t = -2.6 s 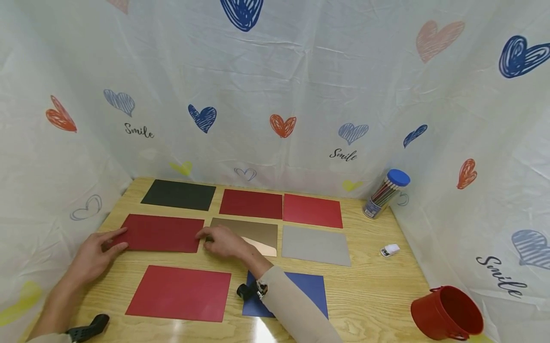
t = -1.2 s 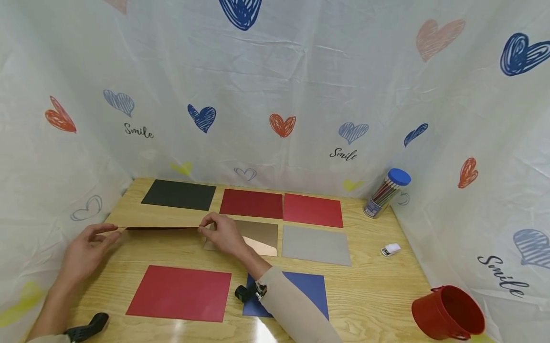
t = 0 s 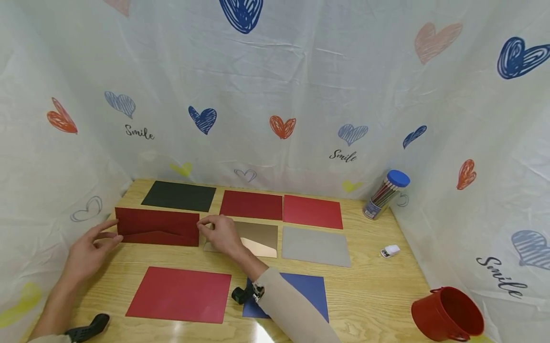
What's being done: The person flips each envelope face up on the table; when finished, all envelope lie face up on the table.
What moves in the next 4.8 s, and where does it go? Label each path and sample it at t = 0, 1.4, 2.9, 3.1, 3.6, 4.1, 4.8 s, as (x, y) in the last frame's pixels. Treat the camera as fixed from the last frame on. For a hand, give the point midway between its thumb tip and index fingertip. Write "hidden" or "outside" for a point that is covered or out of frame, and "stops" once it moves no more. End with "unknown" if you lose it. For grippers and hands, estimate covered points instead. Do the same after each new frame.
dark red envelope: (158, 227) (159, 237) stops
left hand: (112, 230) (121, 242) (121, 244) (122, 244) (121, 244) (123, 235) (190, 219)
right hand: (192, 227) (190, 243) (189, 245) (190, 246) (189, 245) (193, 243) (235, 229)

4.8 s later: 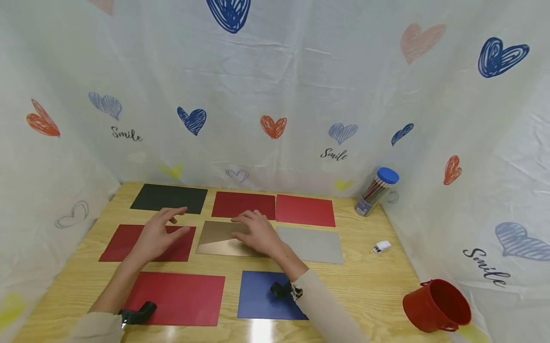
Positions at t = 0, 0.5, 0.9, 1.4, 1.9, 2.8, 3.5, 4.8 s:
left hand: (182, 221) (215, 227) (232, 230) (245, 232) (265, 237) (273, 246) (276, 240) (279, 239)
right hand: (228, 230) (263, 229) (278, 231) (292, 232) (309, 236) (332, 241) (333, 240) (335, 238)

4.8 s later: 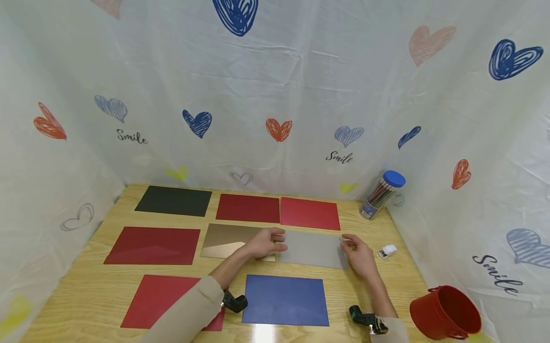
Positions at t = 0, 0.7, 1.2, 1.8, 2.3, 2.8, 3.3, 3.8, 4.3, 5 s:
light gray envelope: (312, 249) (314, 249) (314, 249) (315, 249) (317, 245) (323, 245) (315, 246) (314, 245) (315, 237) (315, 244)
left hand: (284, 242) (284, 241) (288, 243) (286, 239) (285, 233) (294, 235) (285, 233) (278, 235) (279, 237) (284, 239)
right hand: (341, 241) (343, 241) (343, 244) (343, 246) (343, 245) (347, 249) (343, 256) (342, 255) (348, 247) (344, 246)

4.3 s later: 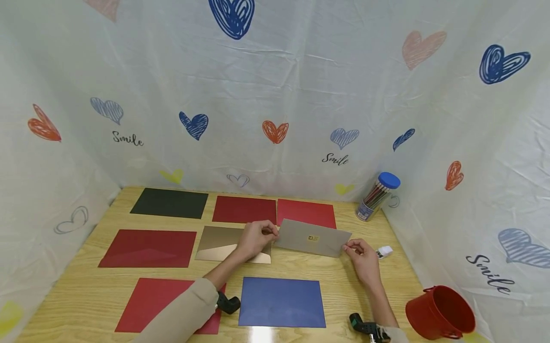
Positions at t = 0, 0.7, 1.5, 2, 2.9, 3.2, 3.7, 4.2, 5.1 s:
light gray envelope: (312, 238) (312, 246) stops
left hand: (275, 238) (280, 241) (279, 246) (279, 246) (275, 226) (276, 224) (279, 225) (279, 225) (275, 221)
right hand: (344, 248) (341, 247) (337, 252) (337, 252) (326, 224) (327, 224) (330, 225) stops

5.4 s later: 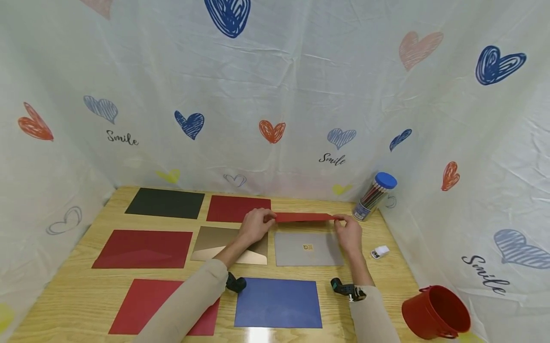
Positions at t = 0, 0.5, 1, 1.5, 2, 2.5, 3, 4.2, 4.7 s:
left hand: (273, 221) (273, 215) (272, 214) (274, 217) (274, 217) (272, 219) (274, 221) (252, 216) (220, 211)
right hand: (334, 220) (334, 215) (334, 214) (335, 213) (335, 216) (328, 221) (328, 224) (293, 213) (273, 216)

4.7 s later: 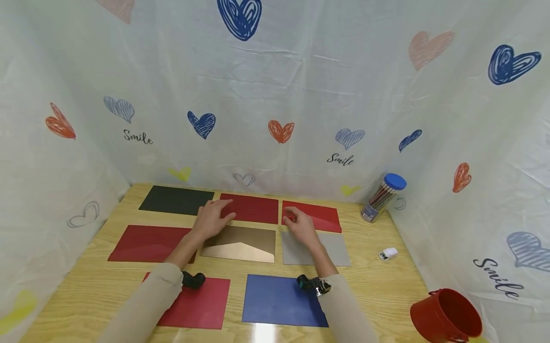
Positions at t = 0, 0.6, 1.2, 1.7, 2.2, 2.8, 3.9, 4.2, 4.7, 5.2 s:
left hand: (229, 209) (213, 210) (214, 211) (212, 207) (214, 209) (214, 210) (209, 208) (209, 207) (209, 204) (214, 203)

